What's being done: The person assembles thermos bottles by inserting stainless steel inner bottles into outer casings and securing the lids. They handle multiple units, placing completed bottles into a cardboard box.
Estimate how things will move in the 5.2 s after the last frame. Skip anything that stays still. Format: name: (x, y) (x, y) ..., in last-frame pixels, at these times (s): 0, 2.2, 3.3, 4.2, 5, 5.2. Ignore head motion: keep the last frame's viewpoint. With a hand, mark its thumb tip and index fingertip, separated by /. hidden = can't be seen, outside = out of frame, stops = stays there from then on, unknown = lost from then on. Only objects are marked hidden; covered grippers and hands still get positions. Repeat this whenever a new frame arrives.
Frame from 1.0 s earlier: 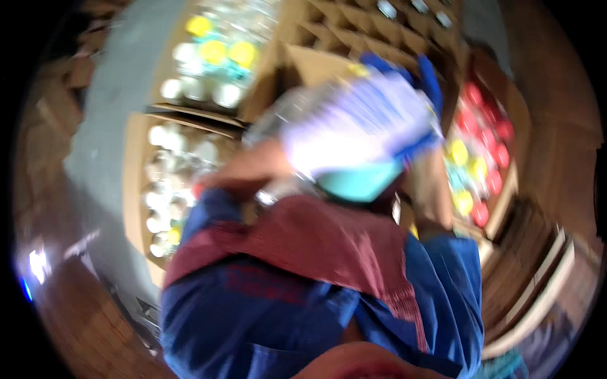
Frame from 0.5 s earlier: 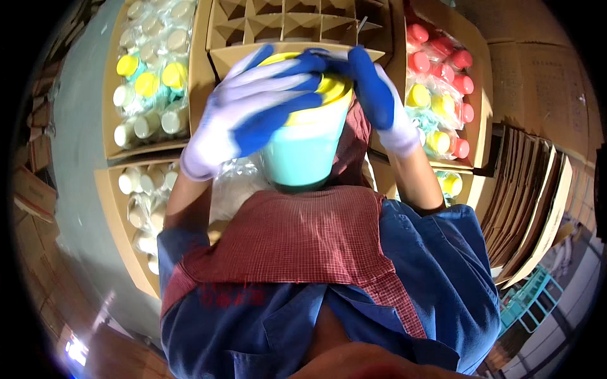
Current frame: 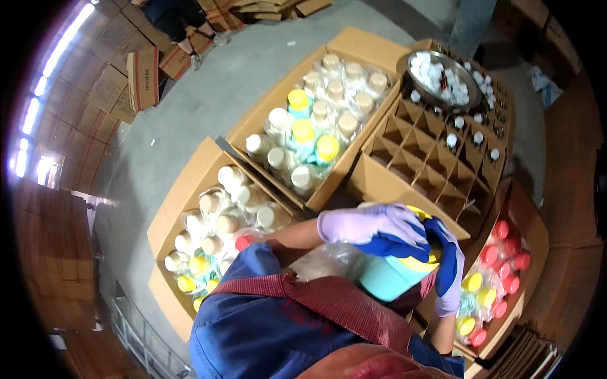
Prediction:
teal thermos with yellow cap: (391, 271) (379, 309) (391, 299) (413, 277) (371, 323) (376, 321)
yellow base lid with black center: (420, 248) (425, 260) (431, 284) (428, 263) (400, 316) (409, 316)
pronged metal tightening tool: (468, 216) (468, 216) hidden (470, 220) (430, 319) (434, 307)
left hand: (402, 256)/(420, 251) (411, 306)/(432, 303) (425, 266)/(443, 263) (416, 282)/(429, 274) (397, 301)/(418, 274) (408, 295)/(425, 272)
right hand: (459, 236)/(434, 223) (436, 265)/(433, 248) (431, 259)/(422, 241) (477, 218)/(474, 219) (426, 314)/(408, 302) (438, 314)/(433, 294)

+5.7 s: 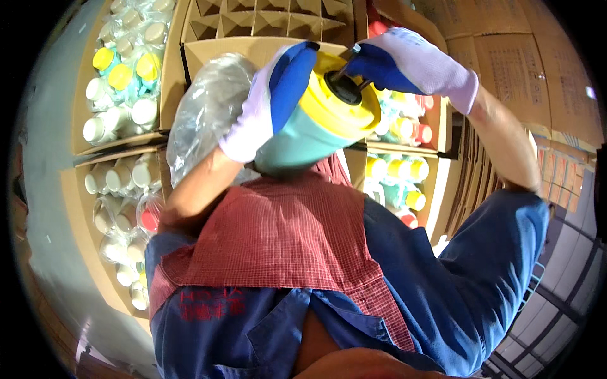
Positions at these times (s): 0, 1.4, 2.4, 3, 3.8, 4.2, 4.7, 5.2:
teal thermos with yellow cap: (303, 128) (279, 112) (279, 112) (281, 125) (213, 50) (224, 15) outside (121, 54)
yellow base lid with black center: (341, 93) (278, 63) (278, 63) (281, 83) hidden hidden hidden hidden
clear plastic bag: (209, 114) (192, 7) (287, 21) (281, 61) (221, 42) (219, 35) (143, 10) (123, 54)
white thermos casing: hidden hidden hidden hidden hidden (137, 69) (86, 55) (75, 121)
clear plastic bag: hidden hidden hidden hidden hidden (135, 68) (65, 72) (66, 122)
left hand: (304, 66)/(309, 50) (251, 31)/(266, 7) (253, 16)/outside (225, 155)/(228, 133) (187, 58)/(206, 43) (130, 67)/(128, 73) unknown
right hand: (368, 47)/(361, 36) (309, 11)/(295, 6) (322, 27)/(321, 7) (343, 139)/(333, 134) (262, 82)/(257, 51) (256, 23)/(257, 25) outside (140, 56)/(147, 56)

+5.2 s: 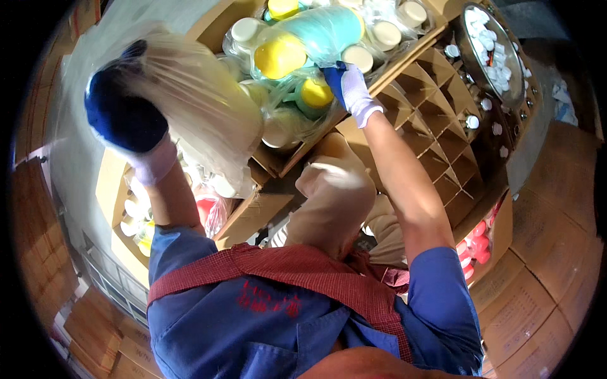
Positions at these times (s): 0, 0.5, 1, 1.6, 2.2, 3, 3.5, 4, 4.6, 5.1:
teal thermos with yellow cap: (308, 40) (282, 71) (305, 38) (317, 31) stops
clear plastic bag: (308, 40) (291, 77) (324, 46) (325, 35) hidden hidden hidden hidden hidden hidden
white thermos casing: (204, 109) (418, 257) (380, 228) (378, 254) (354, 330) (375, 278) (389, 301) (418, 296) (403, 309) (381, 328)
clear plastic bag: (190, 99) (414, 225) (383, 214) (381, 238) (416, 250) (311, 256) (322, 239) stops
beige base lid with black center: hidden (442, 184) (407, 211) (403, 245) (415, 337) (421, 263) (426, 286) (449, 280) (433, 308) (402, 345)
left hand: (109, 90)/(124, 57) (354, 340)/(370, 339) (322, 76)/(327, 39) (380, 65)/(377, 38) (425, 273)/(444, 263) (356, 297)/(374, 284) (448, 301)/(469, 251) (506, 257)/(481, 236) (385, 316)/(423, 300) (368, 330)/(390, 313)
right hand: (322, 64)/(324, 66) (451, 225)/(423, 196) (390, 257)/(398, 246) (392, 274)/(398, 266) (367, 373)/(392, 364) (441, 276)/(428, 258) (430, 297)/(437, 284) (463, 279)/(458, 277) (448, 300)/(449, 267) (473, 339)/(477, 313)

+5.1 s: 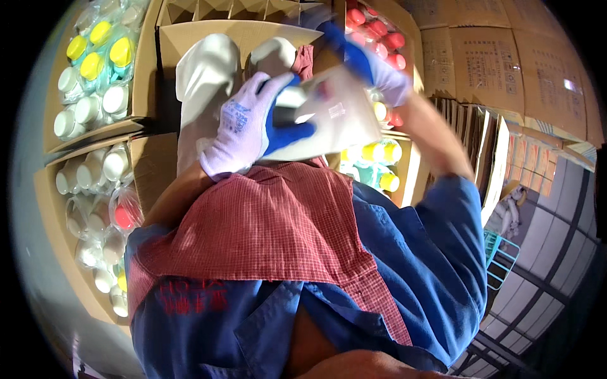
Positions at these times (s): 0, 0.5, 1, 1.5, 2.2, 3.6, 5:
white thermos casing: (318, 118) (263, 92) (259, 85) (256, 82) stops
beige base lid with black center: (358, 104) (278, 30) (271, 11) (268, 2) outside hidden (198, 5)
shiny silver inner bottle: hidden hidden hidden hidden hidden outside (271, 14)
left hand: (302, 130)/(287, 83) (247, 11)/outside outside outside outside outside (246, 29)/(270, 5)
right hand: (402, 6)/outside (321, 44)/(301, 28) (295, 23)/(277, 1) (305, 8)/outside outside outside outside

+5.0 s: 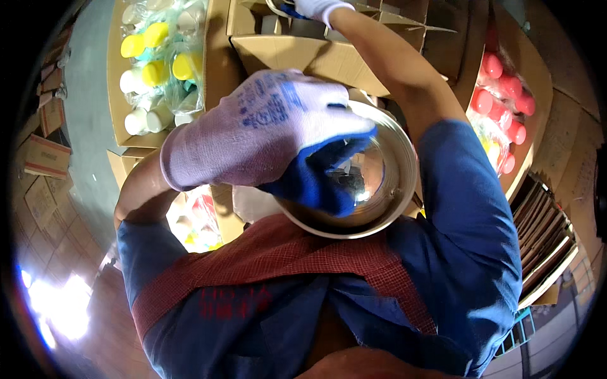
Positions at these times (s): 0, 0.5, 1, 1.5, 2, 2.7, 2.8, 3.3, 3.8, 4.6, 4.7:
beige base lid with black center: (285, 8) (318, 5) outside hidden outside (268, 246) (320, 201) (337, 190) (309, 208) stops
shiny silver inner bottle: (353, 172) (320, 191) (320, 191) (320, 191) (320, 191) (320, 191) hidden hidden hidden hidden hidden
left hand: (322, 160)/(367, 115) outside outside unknown
right hand: outside (323, 19)/outside outside/(336, 4) (260, 70)/outside unknown

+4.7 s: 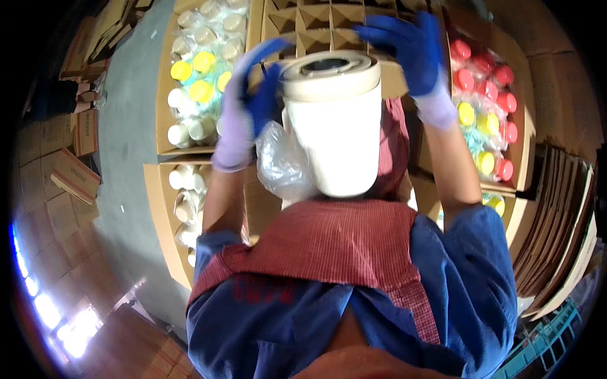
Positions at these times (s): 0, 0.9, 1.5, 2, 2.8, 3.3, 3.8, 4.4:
white thermos casing: (337, 140) (336, 176) (339, 154) (341, 147) (327, 166) (334, 159) (350, 177) (342, 202)
beige base lid with black center: (328, 71) (320, 141) (342, 103) (353, 88) (323, 111) (336, 96) (351, 118) (326, 177)
left hand: (283, 80)/(272, 49) (303, 133)/(329, 117) (334, 108)/(344, 72) (319, 93)/(329, 67) (267, 122)/(295, 98) (267, 102)/(302, 79) (320, 152)/(324, 103) (319, 170)/(341, 140)
right hand: (410, 36)/(370, 30) (355, 105)/(334, 106) (357, 81)/(342, 72) (382, 46)/(346, 57) (375, 92)/(341, 86) (378, 53)/(333, 65) (388, 88)/(357, 60) (358, 135)/(334, 120)

